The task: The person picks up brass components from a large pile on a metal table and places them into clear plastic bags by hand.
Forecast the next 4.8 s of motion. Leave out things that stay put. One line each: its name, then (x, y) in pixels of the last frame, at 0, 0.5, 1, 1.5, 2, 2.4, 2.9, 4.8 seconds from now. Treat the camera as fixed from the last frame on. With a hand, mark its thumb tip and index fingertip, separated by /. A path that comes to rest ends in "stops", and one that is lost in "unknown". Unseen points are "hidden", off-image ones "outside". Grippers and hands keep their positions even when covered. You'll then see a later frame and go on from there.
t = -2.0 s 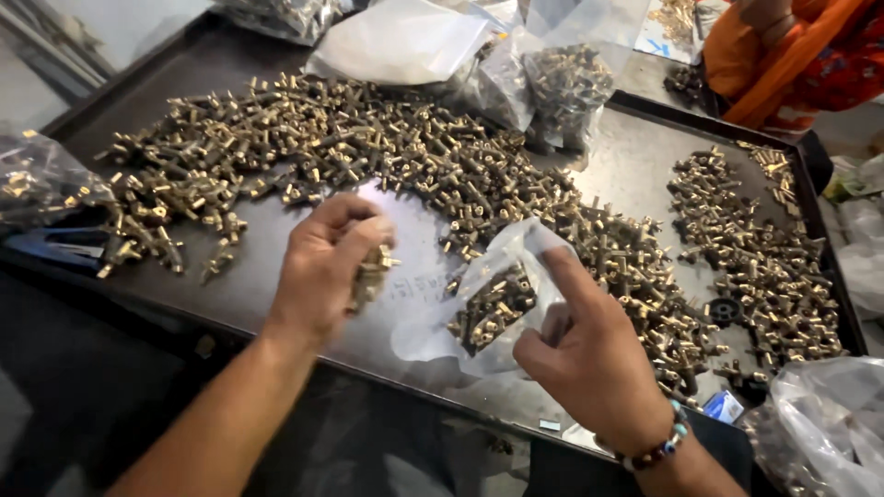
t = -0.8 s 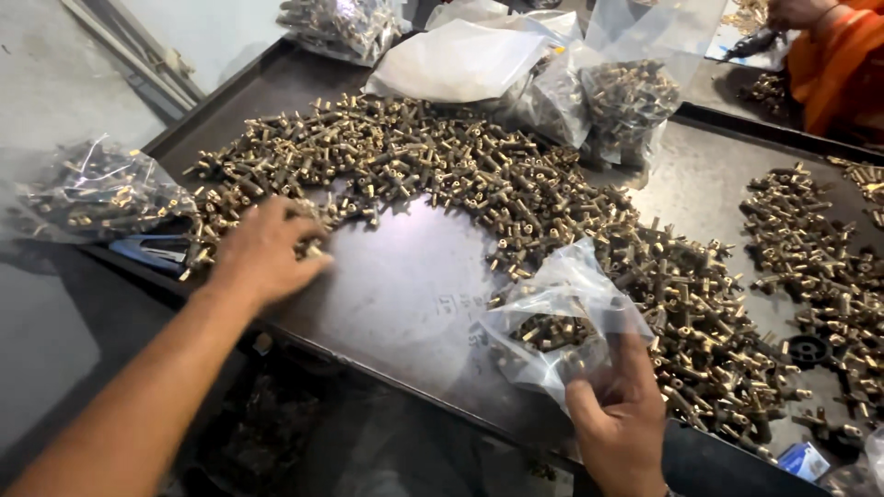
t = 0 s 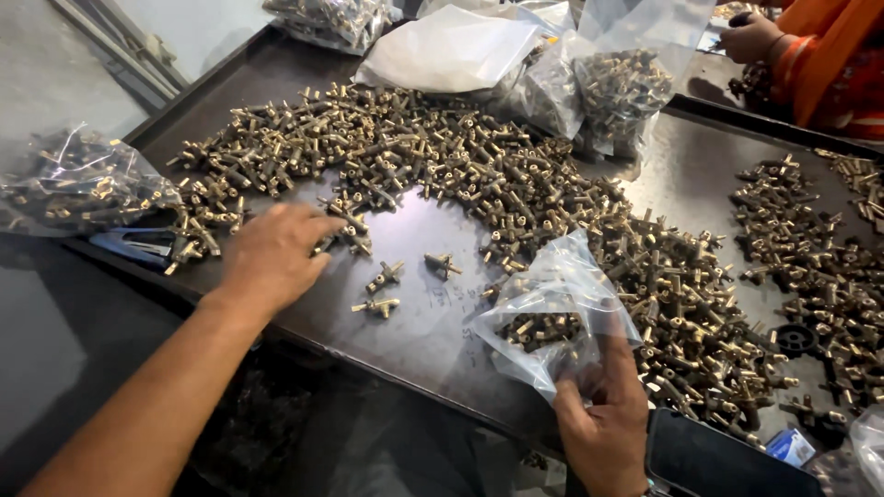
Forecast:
clear plastic bag of brass parts: (550, 320) (554, 320) (551, 317) (555, 317) (549, 319) (534, 312) (571, 297) (192, 155)
handful of brass components: (389, 286) (389, 286) (389, 286) (403, 286) (452, 276) (449, 270) (563, 299) hidden
left hand: (330, 258)/(340, 222) (359, 249)/(371, 228) (360, 233)/(363, 219) (401, 301)/(408, 263) (459, 304)/(464, 254) (458, 285)/(455, 257) (593, 316)/(575, 259) (438, 92)/(439, 61)
right hand: (565, 383)/(612, 309) (569, 383)/(616, 312) (569, 379)/(612, 307) (571, 380)/(617, 308) (581, 379)/(605, 297) (578, 351)/(609, 258) (569, 337)/(580, 239) unknown

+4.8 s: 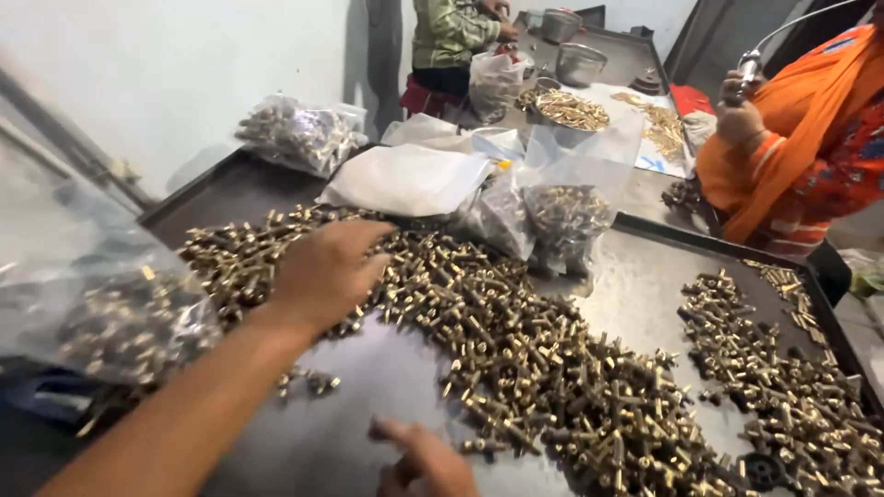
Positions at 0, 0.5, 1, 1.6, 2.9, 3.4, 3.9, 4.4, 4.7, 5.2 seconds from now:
clear plastic bag: hidden (402, 179) (502, 193) (545, 391) (614, 466) (593, 472) (579, 478) (594, 487) (599, 491) outside
handful of brass components: (233, 445) (233, 445) (233, 445) (233, 445) (233, 445) (233, 445) (367, 446) (399, 467) (427, 479) (476, 486)
left hand: (382, 253)/(382, 224) (453, 187)/(451, 184) (523, 139)/(510, 144) (499, 338)/(489, 360) (504, 414)/(503, 412) (270, 428)/(240, 375) (344, 458)/(358, 402) (375, 447)/(366, 426) (421, 470)/(412, 433) outside/(473, 444)

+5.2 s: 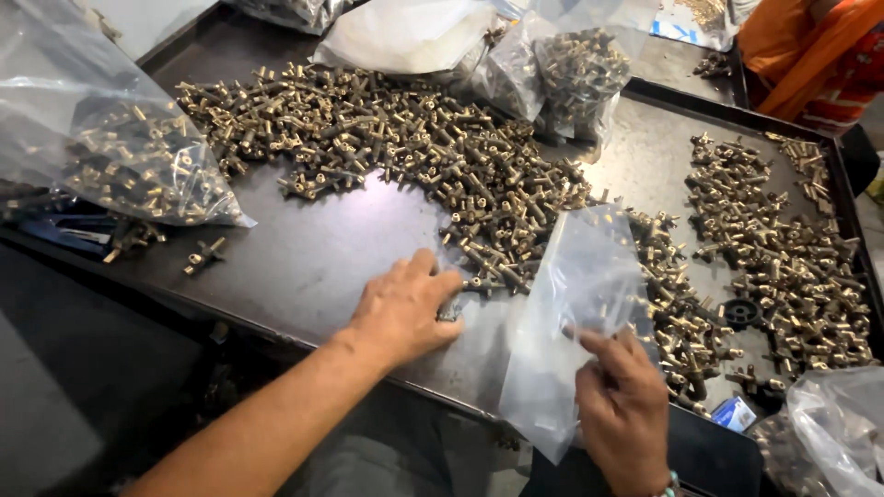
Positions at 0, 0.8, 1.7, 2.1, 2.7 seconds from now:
clear plastic bag: (577, 320) (528, 286) (573, 263) (532, 290) (535, 302)
small bunch of brass components: hidden hidden hidden (272, 247) (349, 234)
left hand: (456, 328)/(449, 280) (452, 300)/(455, 248) (400, 260)/(390, 228) (275, 247)/(264, 220) (325, 261)/(325, 207)
right hand: (581, 366)/(570, 328) (466, 340)/(484, 260) (603, 286)/(630, 204) (541, 334)/(566, 289) (534, 339)/(560, 297)

